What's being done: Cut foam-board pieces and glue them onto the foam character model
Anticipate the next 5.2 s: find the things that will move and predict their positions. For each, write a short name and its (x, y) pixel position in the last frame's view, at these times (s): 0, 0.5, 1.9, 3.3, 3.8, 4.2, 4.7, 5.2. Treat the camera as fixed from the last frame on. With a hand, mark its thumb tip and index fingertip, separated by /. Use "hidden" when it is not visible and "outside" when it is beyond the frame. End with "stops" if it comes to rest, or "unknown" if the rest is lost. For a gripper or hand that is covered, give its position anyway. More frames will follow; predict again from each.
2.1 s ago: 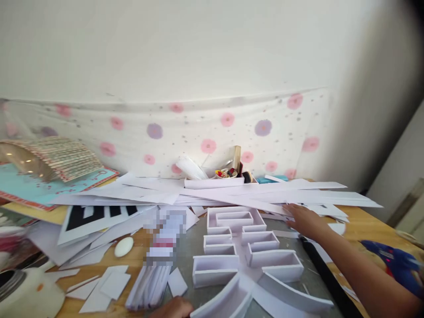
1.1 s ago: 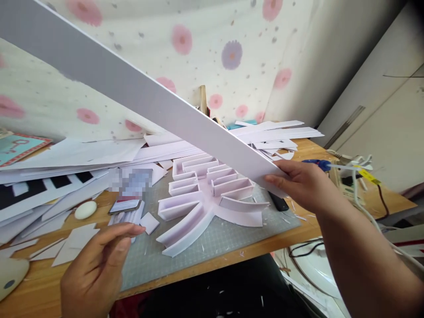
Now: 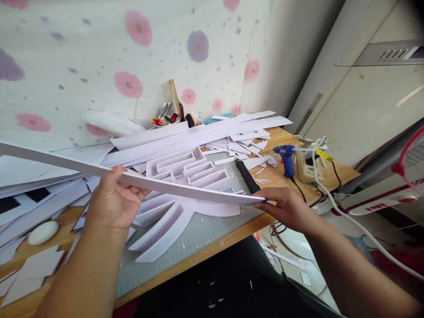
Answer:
long white foam-board strip: (123, 178) (120, 183) (119, 181) (99, 172) stops
black utility knife: (247, 177) (247, 177) (247, 177) (200, 213) (199, 206) (197, 202) stops
left hand: (122, 163)/(123, 171) (121, 171)/(129, 179) (176, 193)/(178, 190) (178, 169)/(173, 175) (178, 156)/(174, 166) stops
right hand: (255, 202)/(249, 202) (247, 206)/(241, 208) (260, 186)/(257, 184) (203, 233)/(206, 194) (195, 224)/(203, 186) (196, 216)/(201, 181) (198, 215)/(202, 180) (200, 217)/(202, 182)

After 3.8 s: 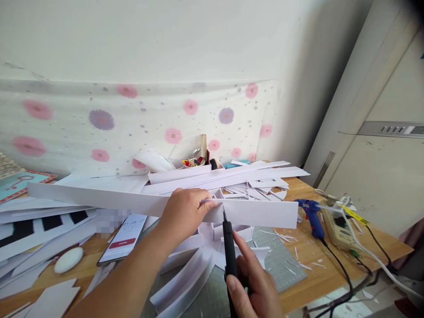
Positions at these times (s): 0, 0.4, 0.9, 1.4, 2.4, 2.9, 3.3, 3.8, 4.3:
long white foam-board strip: (159, 205) (158, 205) (158, 206) (158, 205) (159, 199) (165, 194) (169, 200) (145, 204) (150, 191)
short white foam-board piece: hidden hidden hidden hidden hidden hidden hidden (247, 222) (267, 207)
black utility knife: (230, 256) (231, 251) (232, 252) (233, 252) (232, 272) (284, 244) (286, 247) stops
left hand: (215, 200)/(210, 209) (216, 200)/(210, 210) (216, 199)/(211, 209) (217, 199)/(212, 208) (213, 192)/(208, 200) (215, 189)/(214, 193) (226, 238)/(221, 201) (221, 242)/(217, 211) (227, 216)/(225, 188)
right hand: (226, 278)/(234, 234) (230, 268)/(235, 228) (232, 267)/(236, 228) (233, 269)/(238, 230) (234, 294)/(230, 250) (282, 252)/(277, 234) (288, 266)/(280, 255) (244, 237)/(240, 202) (256, 218)/(265, 187)

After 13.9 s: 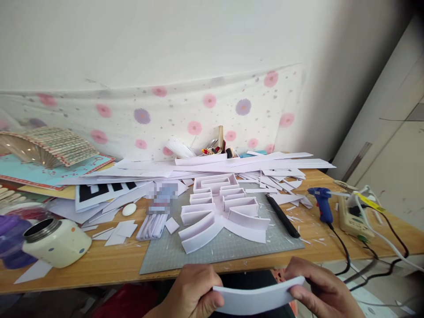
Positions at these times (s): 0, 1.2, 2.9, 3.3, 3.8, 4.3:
short white foam-board piece: (257, 299) (248, 229) (247, 228) (249, 228) stops
left hand: (223, 303)/(217, 302) (226, 210)/(226, 217) unknown
right hand: (290, 287)/(282, 282) (267, 234)/(264, 232) (270, 238)/(266, 234) (271, 237)/(265, 233) stops

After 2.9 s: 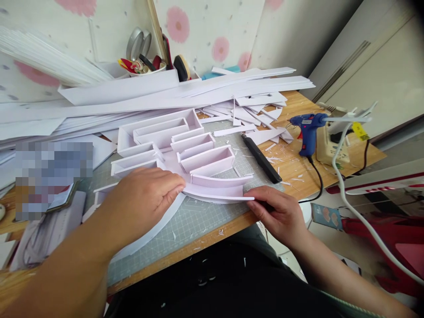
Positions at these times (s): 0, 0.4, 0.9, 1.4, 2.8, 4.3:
right hand: (250, 202)/(245, 199) (251, 200)/(244, 199) (250, 199)/(242, 198) (251, 198)/(243, 198) (251, 202)/(244, 202) (300, 137)/(313, 125)

